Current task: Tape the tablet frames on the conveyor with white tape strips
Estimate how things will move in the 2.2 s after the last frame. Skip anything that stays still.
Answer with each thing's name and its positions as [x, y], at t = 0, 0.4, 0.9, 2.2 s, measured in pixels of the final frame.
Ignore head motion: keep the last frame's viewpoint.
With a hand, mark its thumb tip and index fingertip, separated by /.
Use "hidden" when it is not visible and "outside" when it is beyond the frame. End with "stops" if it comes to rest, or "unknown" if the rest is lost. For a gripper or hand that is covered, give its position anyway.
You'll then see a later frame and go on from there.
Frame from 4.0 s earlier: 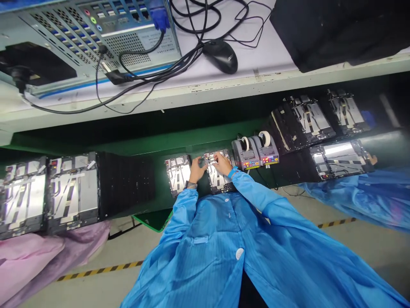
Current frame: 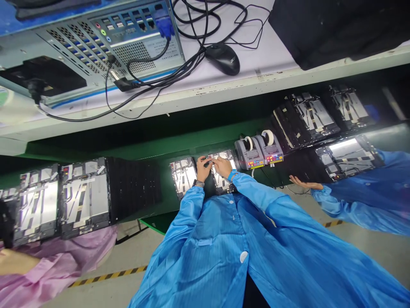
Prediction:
tablet frame with silver battery: [223, 172] [223, 172] [223, 171] [183, 176]
right hand: [217, 164]/[212, 160] [220, 167]/[214, 163] [234, 181]/[237, 173] [196, 193]/[197, 182]

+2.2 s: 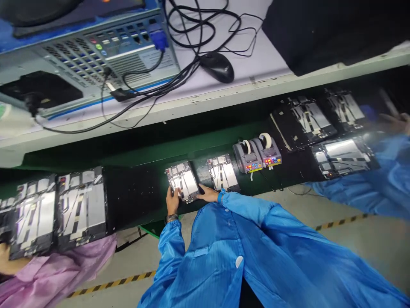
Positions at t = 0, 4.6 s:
left hand: [179, 187]/[174, 183] [215, 178]/[213, 169]
right hand: [196, 198]/[197, 187] [248, 154]/[239, 153]

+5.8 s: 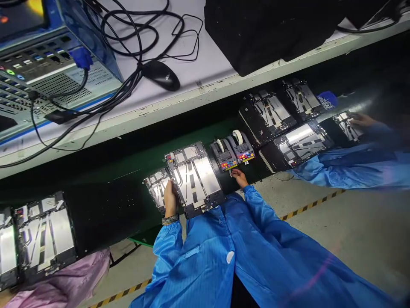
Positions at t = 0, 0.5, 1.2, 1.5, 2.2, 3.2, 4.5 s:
white tape strip: [230, 173] [231, 174] [196, 172] [179, 170] [178, 170] [179, 169] hidden
left hand: [170, 180]/[177, 179] [172, 179]/[177, 178] [163, 177]/[164, 171] [163, 173]/[164, 167] [168, 171]/[168, 166] [174, 172]/[168, 166] [191, 187]/[188, 177]
right hand: [231, 172]/[233, 172] [232, 174]/[234, 174] [204, 172]/[208, 171] [184, 171]/[188, 170] [184, 171]/[187, 170] [184, 170]/[188, 168] [194, 167]/[201, 166]

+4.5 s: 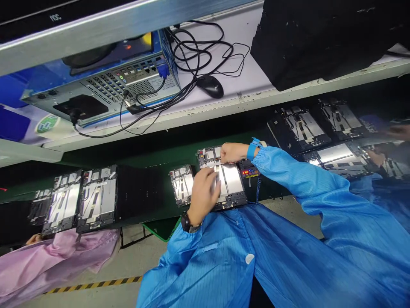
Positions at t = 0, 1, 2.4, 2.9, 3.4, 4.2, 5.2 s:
white tape strip: hidden hidden [272, 174] [271, 175] [269, 177] [285, 166] [240, 125]
white tape strip: hidden hidden hidden hidden [274, 175] [274, 173] [236, 137]
right hand: [222, 164]/[228, 165] [223, 163]/[227, 163] [275, 172]/[276, 178] [271, 172]/[273, 177] [269, 173]/[273, 176] [276, 177]/[284, 171] [235, 148]/[240, 129]

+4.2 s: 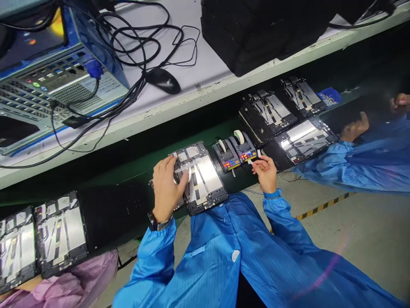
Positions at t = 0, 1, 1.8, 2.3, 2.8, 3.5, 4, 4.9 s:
white tape strip: [259, 153] [206, 120] [189, 129] [193, 115] [185, 116] [185, 131] [185, 129] [169, 145]
white tape strip: [250, 162] [205, 134] [199, 148] [201, 140] [197, 151] [199, 153] hidden hidden
left hand: [188, 172]/[181, 157] [200, 151]/[196, 141] [202, 154]/[197, 146] [201, 155]/[197, 146] [201, 154]/[197, 148] [200, 154]/[196, 148] [200, 154]/[197, 148] [169, 155]/[170, 144]
right hand: [253, 165]/[260, 158] [206, 145]/[208, 125] [205, 151]/[192, 132] [202, 146]/[192, 121] [198, 150]/[189, 118] [204, 151]/[187, 134] [203, 152]/[188, 131] [187, 166]/[175, 147]

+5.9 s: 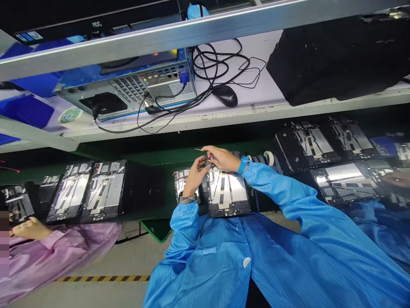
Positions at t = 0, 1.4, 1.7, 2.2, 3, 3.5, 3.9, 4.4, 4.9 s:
tablet frame with silver battery: [228, 185] [228, 185] [228, 185] [228, 185] [228, 185] [224, 183] [176, 190] [182, 188] [186, 186]
white tape strip: [198, 150] [215, 170] [215, 171] [212, 170] hidden hidden hidden hidden hidden
left hand: [210, 165]/[206, 156] [210, 165]/[209, 159] [209, 165]/[211, 160] [209, 165]/[212, 162] [211, 164]/[212, 160] [210, 191]/[201, 179] [169, 197]/[162, 191] [178, 193]/[171, 187] [179, 191]/[173, 186]
right hand: [212, 160]/[202, 152] [220, 169]/[211, 165] [222, 167]/[211, 165] [220, 174]/[210, 171] [243, 161]/[234, 158] [242, 199]/[243, 180] [270, 183]/[266, 181] [253, 186]/[256, 188] [253, 190]/[256, 193]

